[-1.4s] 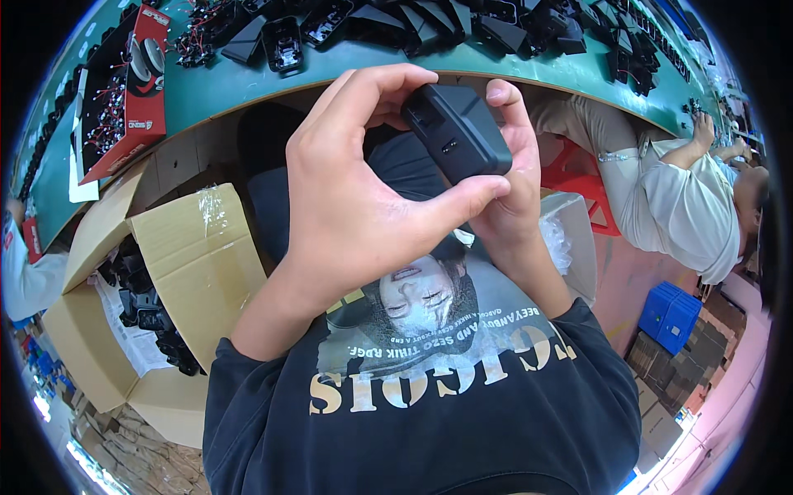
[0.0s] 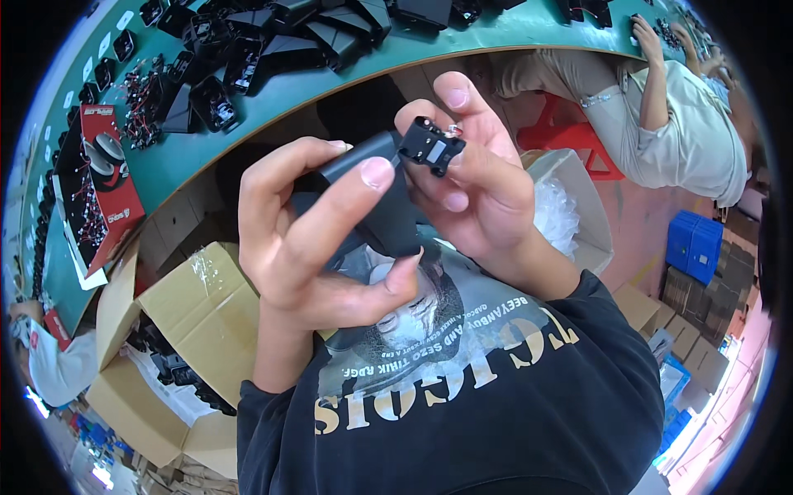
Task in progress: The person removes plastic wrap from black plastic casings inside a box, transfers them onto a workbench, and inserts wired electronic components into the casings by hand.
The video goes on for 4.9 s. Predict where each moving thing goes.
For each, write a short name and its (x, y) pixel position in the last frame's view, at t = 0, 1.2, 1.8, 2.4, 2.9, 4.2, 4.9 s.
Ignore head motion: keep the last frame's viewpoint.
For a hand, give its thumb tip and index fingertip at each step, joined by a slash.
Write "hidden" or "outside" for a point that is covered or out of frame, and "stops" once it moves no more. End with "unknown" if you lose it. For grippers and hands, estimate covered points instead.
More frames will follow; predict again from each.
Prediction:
black plastic casing: (375, 196) (340, 200) (337, 169) (392, 150) (408, 156) hidden hidden
small circuit board with red wire: (431, 145) (366, 232) (367, 202) hidden hidden hidden hidden
black plastic casing: (214, 104) (214, 104) (214, 104) (214, 104) (214, 104) (208, 116) (238, 86)
left hand: (403, 251)/(372, 156) (373, 289)/(276, 143) (388, 251)/(312, 116) (434, 205)/(332, 103) (428, 222)/(368, 103) (245, 113)/(204, 121) (273, 89)/(242, 89)
right hand: (453, 158)/(471, 99) (403, 226)/(479, 180) (392, 204)/(437, 156) (407, 178)/(438, 130) (445, 180)/(427, 97) outside (170, 85)/(162, 83)

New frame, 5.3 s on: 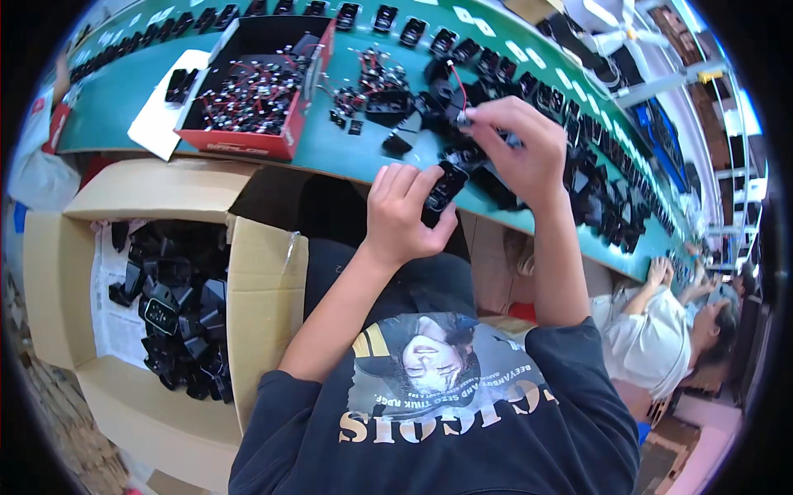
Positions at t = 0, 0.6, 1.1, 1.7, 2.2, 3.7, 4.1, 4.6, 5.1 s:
black plastic casing: (442, 189) (507, 238) (436, 248) (468, 201) (481, 196) (475, 150) (517, 189) (495, 181) (509, 306)
small circuit board with red wire: (462, 118) (505, 237) hidden hidden hidden hidden hidden hidden (534, 299)
left hand: (444, 200)/(435, 170) (479, 251)/(502, 224) (411, 263)/(414, 244) (442, 213)/(443, 202) (466, 232)/(446, 214) (464, 169)/(452, 150) (493, 218)/(478, 204) (477, 211)/(457, 194) (472, 318)/(459, 309)
right hand: (471, 125)/(468, 114) (509, 245)/(517, 237) (446, 244)/(439, 256) (458, 256)/(460, 257) (506, 209)/(499, 212) (437, 269)/(440, 265) (299, 167)/(293, 157) (377, 186)/(373, 174) (542, 307)/(539, 289)

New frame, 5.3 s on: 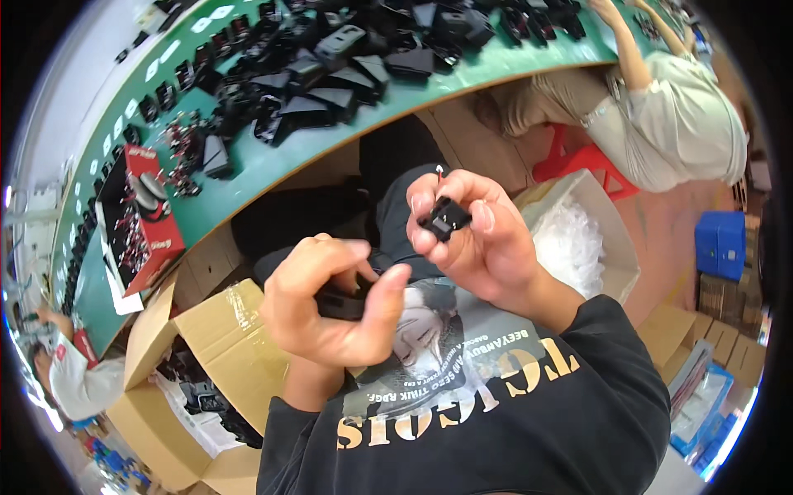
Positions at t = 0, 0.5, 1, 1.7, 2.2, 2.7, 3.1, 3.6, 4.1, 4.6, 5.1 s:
black plastic casing: (341, 301) (292, 275) (274, 241) (294, 188) (314, 211) (328, 213) (334, 183) (366, 171) (411, 178) (525, 45) (512, 36)
small circuit board with red wire: (444, 218) (358, 222) (349, 200) (307, 202) (310, 202) (322, 203) (333, 193) hidden hidden hidden hidden
black plastic casing: hidden hidden hidden hidden hidden hidden hidden hidden hidden (478, 25) (427, 34)
left hand: (389, 274)/(364, 274) (356, 244)/(338, 213) (276, 249)/(235, 213) (344, 195)/(273, 180) (332, 257)/(321, 185) (333, 242)/(340, 191) (369, 212)/(341, 160) (414, 212)/(353, 132) (432, 234)/(354, 144) (467, 84)/(468, 43) (463, 45)/(480, 25)
right hand: (475, 211)/(440, 194) (372, 249)/(361, 199) (358, 204)/(378, 134) (338, 213)/(347, 139) (342, 203)/(330, 183) (348, 200)/(328, 187) (374, 207)/(366, 139) (395, 185)/(393, 129) (432, 195)/(424, 125) (513, 69)/(526, 42) (496, 65)/(516, 34)

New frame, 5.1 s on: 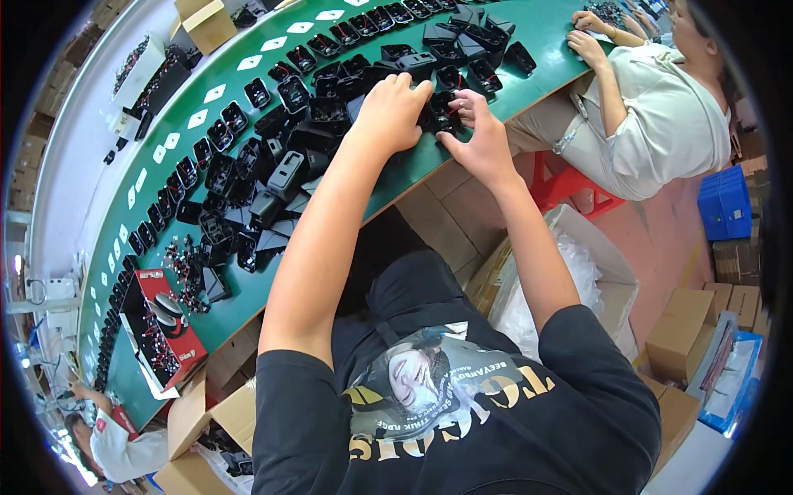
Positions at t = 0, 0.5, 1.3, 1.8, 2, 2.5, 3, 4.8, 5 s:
black plastic casing: (446, 114) (421, 105) stops
black plastic casing: (356, 153) (300, 201) (255, 265) (238, 293) (243, 319) (268, 334) (277, 323) (330, 317) (336, 322)
small circuit board with red wire: hidden hidden hidden (215, 285) (236, 290) (280, 316) (289, 316) hidden hidden
left hand: (410, 121)/(420, 94) (331, 214)/(293, 201) (279, 259)/(242, 261) (265, 278)/(226, 287) (270, 302)/(217, 304) (306, 357)/(233, 315) (328, 324)/(241, 312) (363, 341)/(279, 309) (365, 347)/(278, 316)
right hand: (445, 136)/(457, 95) (450, 120)/(465, 95) (214, 294)/(211, 291) (222, 285)/(217, 284) (243, 291)/(233, 286) (291, 318)/(282, 309) (311, 325)/(304, 321) (351, 330)/(331, 300) (359, 336)/(338, 304)

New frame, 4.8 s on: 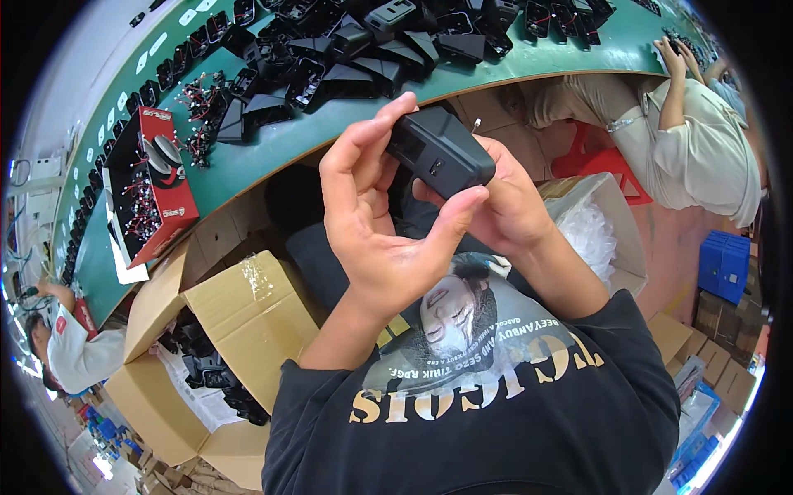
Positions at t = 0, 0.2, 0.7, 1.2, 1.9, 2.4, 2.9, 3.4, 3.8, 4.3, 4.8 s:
black plastic casing: (440, 151) (445, 161) (459, 173) (507, 159) (609, 40) hidden hidden hidden hidden hidden hidden
black plastic casing: hidden hidden hidden (496, 41) (496, 41) (411, 97) (325, 172) (256, 178) (225, 161) (253, 182) (354, 180)
small circuit board with red wire: hidden hidden hidden hidden hidden hidden hidden hidden (177, 143) (193, 160) (324, 116)
left hand: (466, 199)/(385, 111) (467, 206)/(385, 117) (490, 224)/(406, 130) (492, 219)/(449, 137) (466, 117)/(468, 96) (502, 57)/(490, 26) (359, 174)/(304, 153) (277, 170)/(224, 163) (243, 150)/(192, 149) (288, 185)/(213, 152) (377, 198)/(324, 124)
right hand: (461, 176)/(424, 146) (464, 189)/(429, 155) (477, 199)/(441, 163) (513, 205)/(482, 171) (600, 50)/(605, 51) (610, 66)/(614, 59) (280, 147)/(271, 144) (194, 123)/(189, 124) (173, 120)/(172, 123) (220, 143)/(198, 154) (355, 117)/(334, 120)

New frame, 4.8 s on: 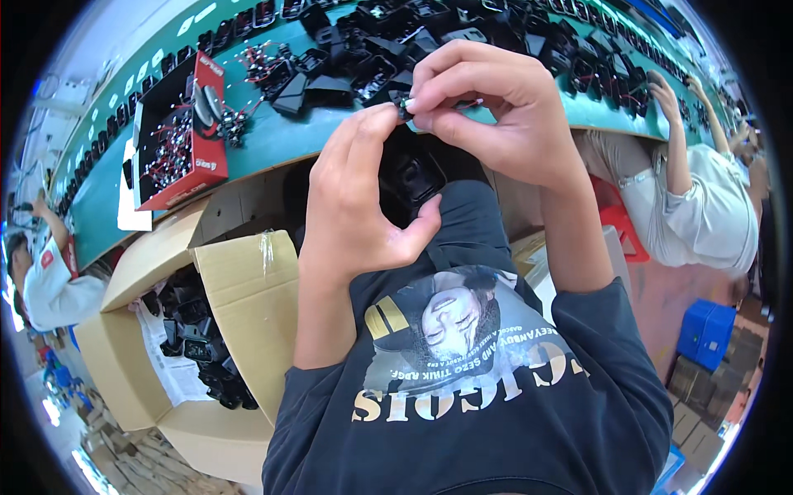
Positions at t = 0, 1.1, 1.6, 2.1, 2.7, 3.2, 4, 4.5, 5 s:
black plastic casing: (415, 173) (419, 160) (443, 148) (470, 146) (507, 181) (558, 105) hidden hidden hidden
small circuit board with red wire: (406, 109) (422, 175) hidden hidden hidden hidden hidden hidden hidden
black plastic casing: hidden hidden hidden hidden (565, 67) (564, 47) (330, 186) (279, 193) (267, 149)
left hand: (426, 196)/(406, 116) (420, 202)/(424, 102) (458, 195)/(421, 96) (482, 184)/(453, 106) (512, 213)/(511, 140) (537, 66)/(548, 50) (377, 209)/(362, 209) (324, 168)/(294, 162) (302, 128)/(256, 118)
right hand: (432, 119)/(421, 114) (445, 184)/(453, 158) (465, 173)/(484, 131) (489, 172)/(485, 125) (520, 202)/(519, 158) (553, 115)/(566, 95) (479, 95)/(490, 81) (269, 96)/(263, 93) (254, 102)/(250, 103)

